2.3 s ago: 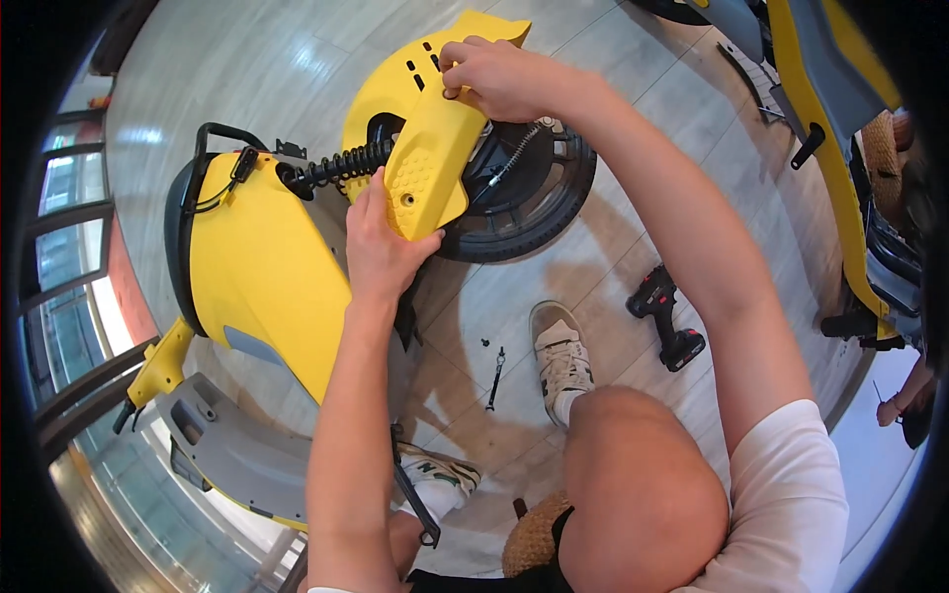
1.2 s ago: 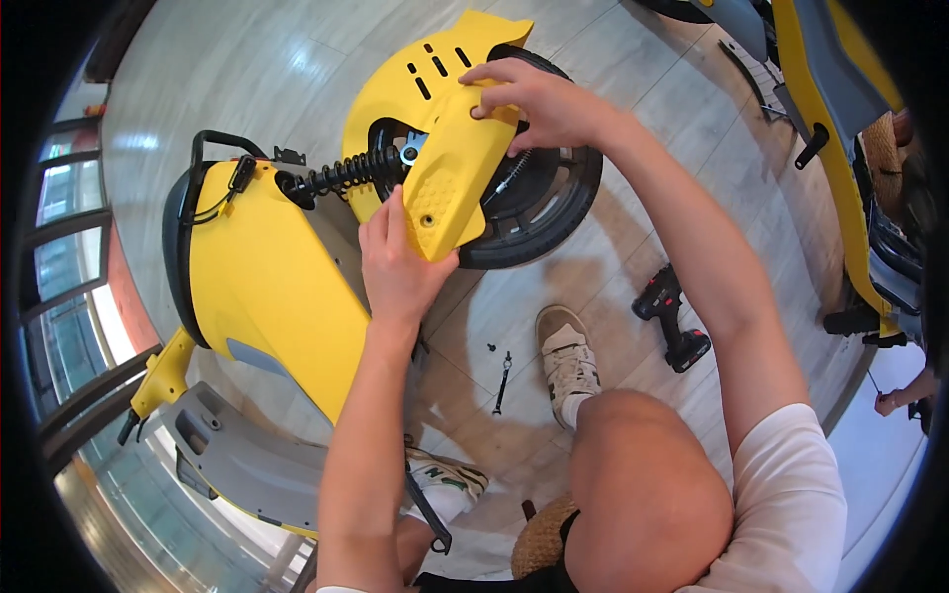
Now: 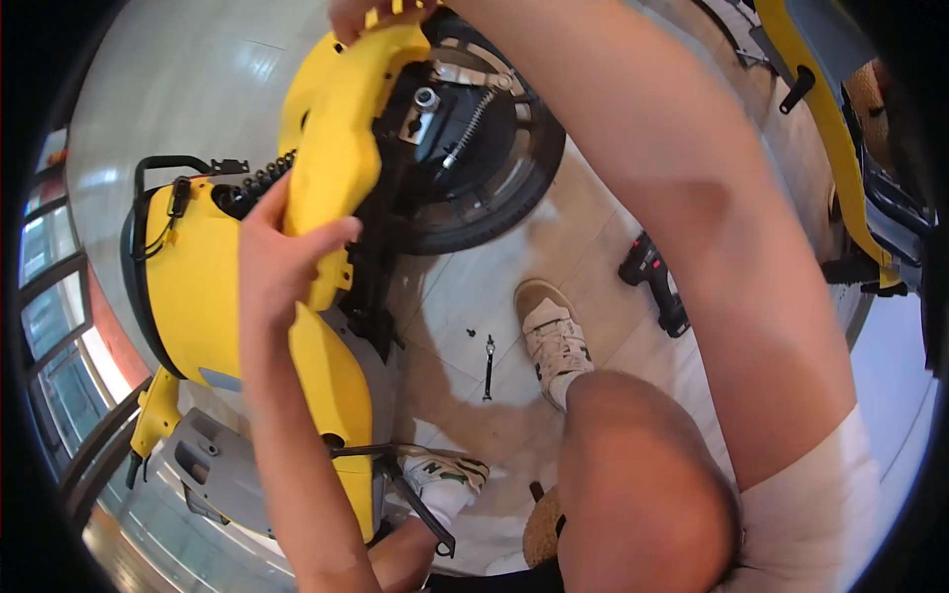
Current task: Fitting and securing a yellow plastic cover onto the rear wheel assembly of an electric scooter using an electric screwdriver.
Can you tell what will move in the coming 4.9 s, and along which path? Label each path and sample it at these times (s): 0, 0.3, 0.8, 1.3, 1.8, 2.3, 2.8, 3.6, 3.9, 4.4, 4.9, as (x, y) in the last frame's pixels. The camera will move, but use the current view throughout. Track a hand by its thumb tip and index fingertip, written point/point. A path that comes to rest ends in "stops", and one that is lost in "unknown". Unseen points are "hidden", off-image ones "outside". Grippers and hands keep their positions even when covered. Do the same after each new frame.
yellow plastic cover: (341, 145) (312, 152) (325, 147) (330, 149) (373, 147) (376, 145) (378, 143) (375, 144) (381, 146) (374, 144) (369, 164)
left hand: (360, 226)/(323, 171) (313, 228)/(306, 184) (332, 218)/(317, 170) (350, 224)/(317, 176) (378, 236)/(310, 173) (385, 238)/(316, 177) stops
right hand: (349, 48)/(362, 46) (320, 56)/(332, 60) (341, 56)/(355, 49) (362, 61)/(375, 54) (380, 78)/(364, 56) (394, 72)/(371, 59) (391, 77)/(375, 59) (393, 77)/(388, 55) (392, 77)/(386, 57) (394, 82)/(391, 58) (396, 73)/(397, 60)

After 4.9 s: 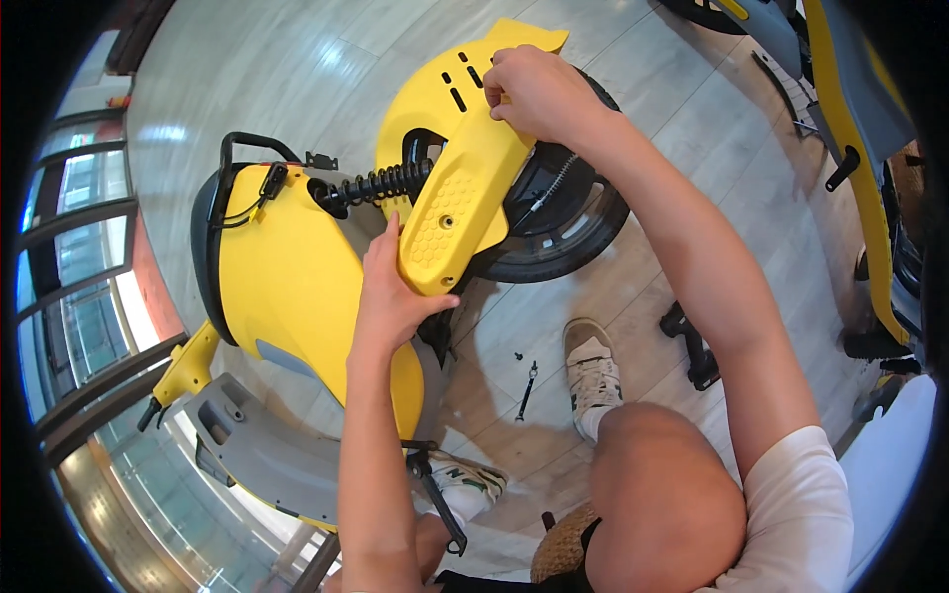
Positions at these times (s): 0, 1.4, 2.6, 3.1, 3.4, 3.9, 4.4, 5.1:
yellow plastic cover: (466, 190) (491, 179) (566, 328) (575, 349) (578, 349) (546, 359) (539, 339) (559, 259)
small black screw: hidden (508, 111) (538, 316) hidden hidden hidden hidden (622, 326)
left hand: (451, 295)/(395, 211) (486, 289)/(424, 235) (521, 318)/(531, 301) (542, 333)/(552, 324) (558, 333)/(552, 315) (470, 360)/(477, 334) (441, 357)/(453, 330) (491, 348)/(496, 314)
right hand: (500, 110)/(502, 99) (548, 198)/(541, 166) (563, 332)/(546, 313) (567, 343)/(562, 331) (581, 339)/(578, 323) (633, 319)/(635, 310) (621, 313)/(623, 309) (656, 219)/(654, 177)

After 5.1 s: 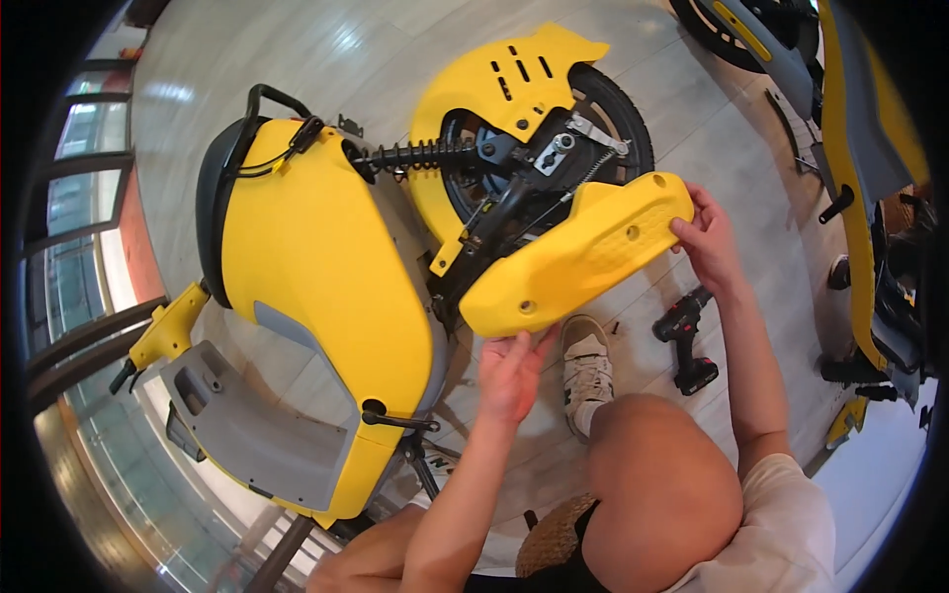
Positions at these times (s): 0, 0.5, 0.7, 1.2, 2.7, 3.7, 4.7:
yellow plastic cover: (578, 252) (520, 194) (513, 193) (514, 193) (515, 177) stops
small black screw: (615, 326) (615, 326) (615, 326) (615, 326) (615, 326) (615, 326) (613, 291)
left hand: (505, 331)/(511, 299) (458, 284)/(458, 276) (461, 281)/(461, 279) (466, 283)/(450, 280) (509, 247)/(469, 176) (507, 238)/(476, 183) (502, 239)/(472, 182)
right hand: (669, 225)/(668, 189) (586, 136)/(591, 102) (568, 134)/(575, 103) (563, 133)/(572, 100) (568, 129)/(578, 110) (627, 203)/(639, 171) (618, 306)/(616, 302)

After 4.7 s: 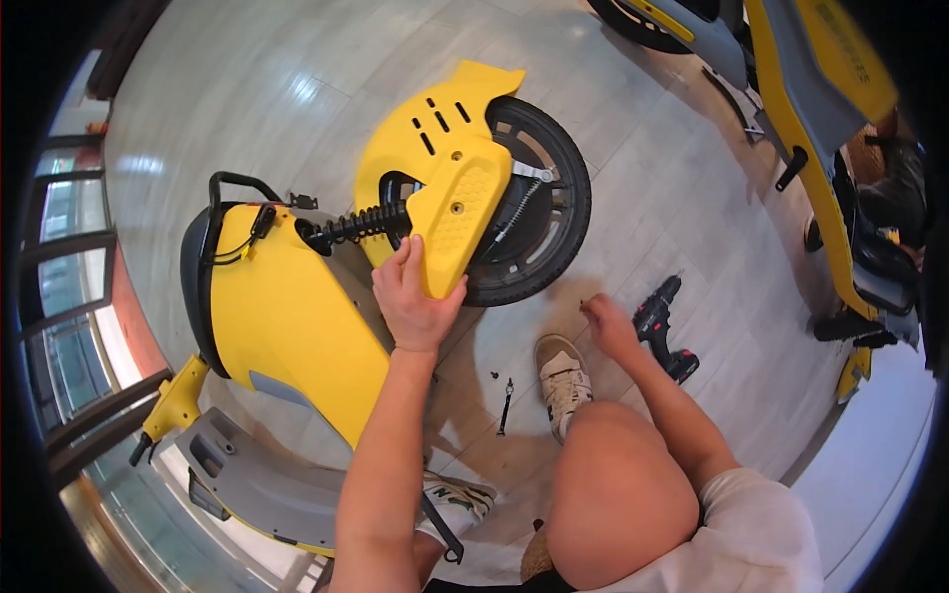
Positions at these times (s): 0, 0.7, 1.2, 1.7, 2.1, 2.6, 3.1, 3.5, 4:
small black screw: (583, 302) (461, 157) stops
right hand: (590, 316)/(587, 313) (473, 154)/(466, 148) (477, 163)/(471, 158) (474, 160)/(468, 158) (471, 152)/(470, 149) (464, 152)/(465, 142) (461, 160)/(468, 152) (468, 151)/(466, 150) (472, 147)/(468, 147)

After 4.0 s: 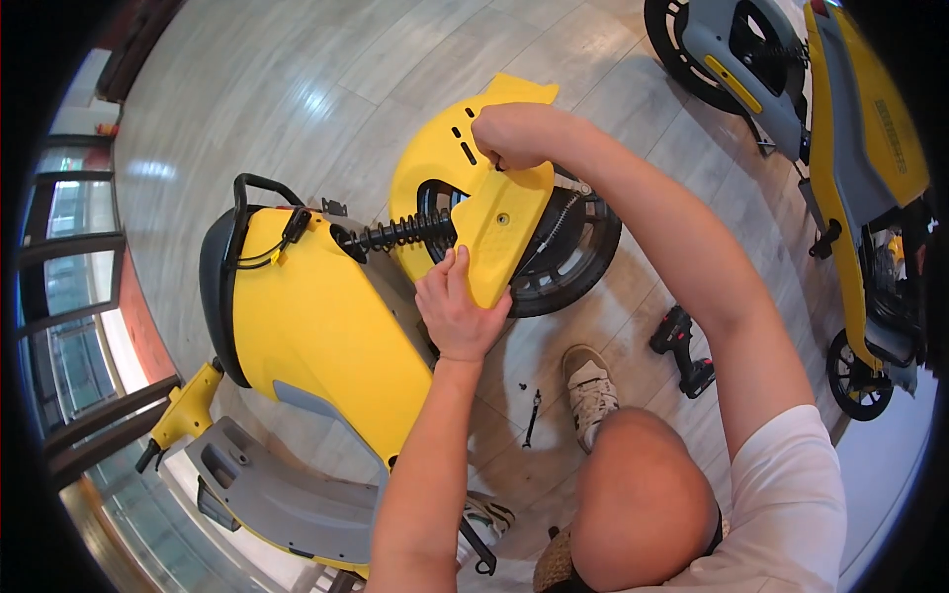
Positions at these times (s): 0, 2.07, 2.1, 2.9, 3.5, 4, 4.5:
right hand: (507, 159)/(502, 160) (503, 161)/(497, 157) (502, 161)/(498, 158) (489, 167)/(490, 161) (494, 163)/(495, 159) (491, 171)/(488, 164) (695, 300)/(695, 296)

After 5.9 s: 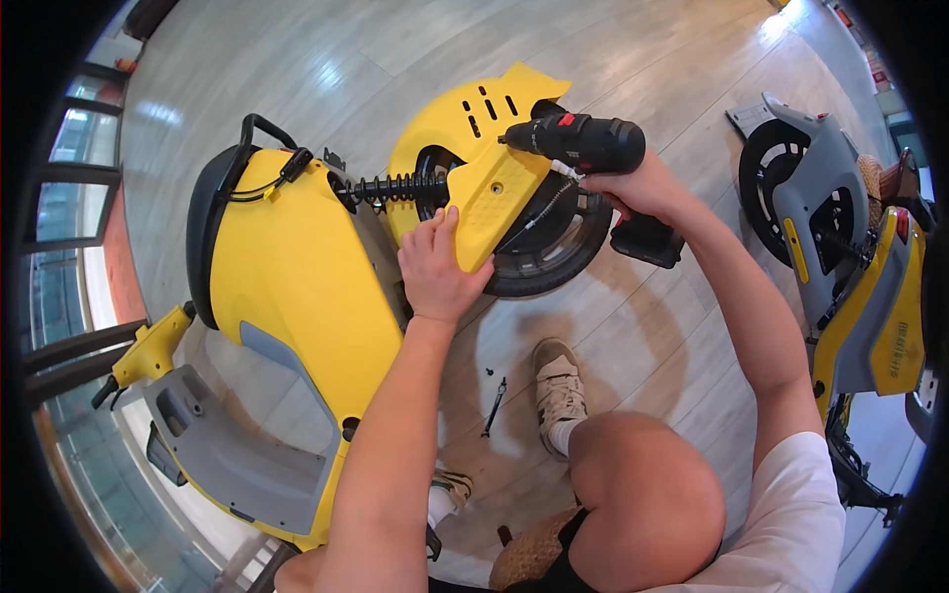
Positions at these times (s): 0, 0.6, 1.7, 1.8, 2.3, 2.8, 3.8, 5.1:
black and red electric screwdriver: (601, 163) (606, 163) (539, 153) (533, 153) (538, 138) (608, 124) (552, 96) (509, 116)
right hand: (582, 187)/(586, 175) (592, 185)/(594, 174) (553, 106)/(554, 96) (553, 102)/(554, 95) (564, 101)/(572, 96) (582, 104)/(599, 113) (599, 121)/(561, 108) (558, 132)/(539, 100)

